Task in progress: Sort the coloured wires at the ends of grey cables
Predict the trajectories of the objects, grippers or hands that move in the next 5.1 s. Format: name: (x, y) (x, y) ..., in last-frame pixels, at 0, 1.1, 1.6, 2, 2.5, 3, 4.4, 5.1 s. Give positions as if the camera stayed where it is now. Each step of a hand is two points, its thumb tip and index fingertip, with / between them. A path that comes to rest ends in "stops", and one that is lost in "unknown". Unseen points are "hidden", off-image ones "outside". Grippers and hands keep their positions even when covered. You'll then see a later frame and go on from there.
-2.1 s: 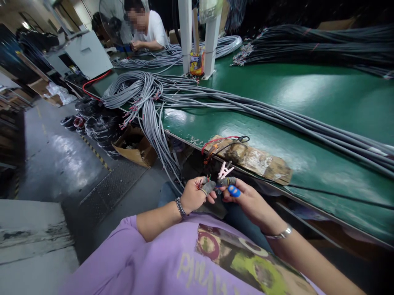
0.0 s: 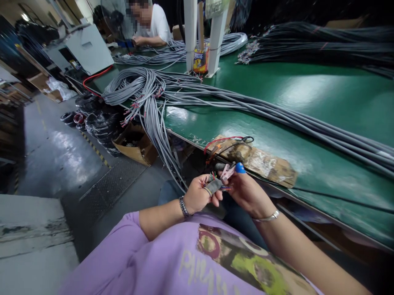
left hand: (222, 181)/(222, 187) (218, 183)/(214, 190) (221, 180)/(217, 188) (219, 177)/(215, 184) (223, 179)/(218, 187) (216, 182)/(212, 190) (218, 182)/(215, 190) (224, 188)/(222, 196)
right hand: (237, 163)/(224, 176) (230, 170)/(224, 178) (235, 167)/(227, 173) (234, 167)/(228, 172) (235, 167)/(228, 171) (238, 170)/(228, 175) (221, 190)/(220, 186) (226, 183)/(226, 189)

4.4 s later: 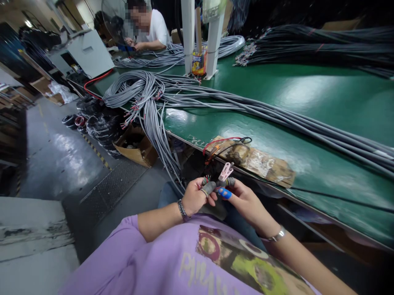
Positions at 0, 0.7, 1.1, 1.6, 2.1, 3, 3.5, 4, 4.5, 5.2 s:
left hand: (217, 183)/(214, 190) (222, 188)/(220, 197) (222, 188)/(219, 198) (222, 188)/(220, 199) (222, 188)/(220, 198) (213, 181)/(212, 189) (213, 181)/(216, 190) (223, 181)/(221, 189) (223, 183)/(221, 191) (218, 186)/(216, 193)
right hand: (219, 190)/(218, 186) (224, 183)/(224, 190) (220, 187)/(222, 188) (218, 186)/(218, 186) (218, 185)/(218, 186) (219, 192)/(222, 194) (235, 172)/(225, 179) (236, 166)/(225, 180) (235, 163)/(227, 175) (234, 171)/(224, 181)

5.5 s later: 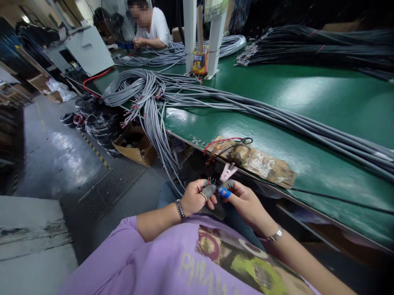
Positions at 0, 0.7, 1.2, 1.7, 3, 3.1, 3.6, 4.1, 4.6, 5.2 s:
left hand: (218, 185)/(214, 194) (220, 187)/(217, 197) (218, 185)/(215, 193) (217, 182)/(217, 190) (219, 187)/(217, 195) (219, 186)/(216, 195) (221, 185)/(217, 193) (222, 181)/(221, 187) (222, 182)/(219, 190) (218, 182)/(214, 188)
right hand: (220, 192)/(221, 191) (221, 189)/(221, 191) (220, 190)/(223, 194) (239, 168)/(227, 176) (219, 188)/(222, 183) (220, 189)/(222, 183) (235, 170)/(224, 177) (239, 165)/(223, 176) (240, 162)/(227, 173) (235, 169)/(222, 177)

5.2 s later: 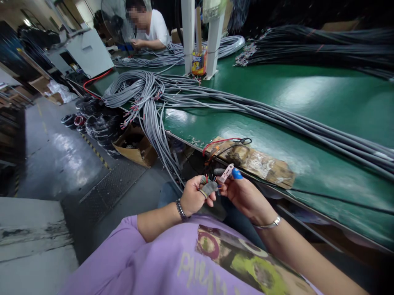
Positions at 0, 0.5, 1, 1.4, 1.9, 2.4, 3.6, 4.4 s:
grey cable with coloured wire ends: (209, 182) (209, 179) (211, 179) (213, 181) (213, 181) (206, 180) (214, 193) (217, 192)
left hand: (217, 183)/(213, 188) (214, 178)/(211, 184) (219, 178)/(215, 185) (220, 180)/(217, 186) (221, 181)/(217, 187) (211, 180)/(209, 186) (220, 200)/(220, 199) (224, 196)/(222, 192)
right hand: (234, 170)/(221, 177) (232, 170)/(227, 181) (235, 168)/(220, 174) (234, 166)/(225, 176) (237, 165)/(223, 173) (224, 183)/(217, 184) (235, 171)/(225, 178) (234, 163)/(224, 171)

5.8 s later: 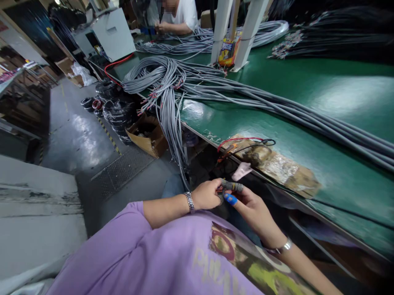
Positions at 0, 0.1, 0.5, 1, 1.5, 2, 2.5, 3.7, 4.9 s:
grey cable with coloured wire ends: (220, 190) (224, 193) (234, 198) (233, 193) (227, 191) (226, 193) (225, 187) (223, 186) (232, 185)
left hand: (225, 199)/(229, 191) (225, 204)/(231, 193) (245, 209)/(245, 202) (245, 201)/(230, 206) (238, 197)/(226, 201) (237, 200)/(225, 203) (228, 190)/(220, 198) (228, 187)/(220, 196) (240, 186)/(228, 190)
right hand: (225, 198)/(225, 191) (222, 201)/(222, 191) (246, 199)/(244, 197) (240, 189)/(243, 197) (235, 192)/(232, 190) (231, 189)/(230, 193) (242, 185)/(241, 195) (229, 185)/(228, 191) (257, 161)/(237, 170)

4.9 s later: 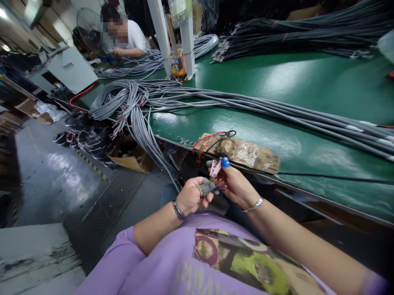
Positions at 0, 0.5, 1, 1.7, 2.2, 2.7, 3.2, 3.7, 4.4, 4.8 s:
grey cable with coloured wire ends: (211, 184) (208, 185) (209, 183) (208, 182) (208, 182) (208, 184) (206, 180) (206, 181) (211, 196) (209, 188)
left hand: (217, 184)/(210, 190) (212, 183)/(208, 192) (214, 180)/(208, 188) (210, 180)/(208, 189) (211, 180)/(208, 188) (210, 183)/(208, 192) (209, 178)/(208, 188) (209, 179)/(207, 188) (227, 203)/(218, 207) (215, 187)/(212, 195)
right hand: (223, 156)/(212, 168) (220, 162)/(213, 170) (220, 164)/(213, 167) (221, 164)/(217, 172) (223, 159)/(212, 165) (223, 159)/(213, 167) (224, 164)/(213, 172) (225, 158)/(214, 166) (211, 193)/(216, 195) (218, 183)/(218, 186)

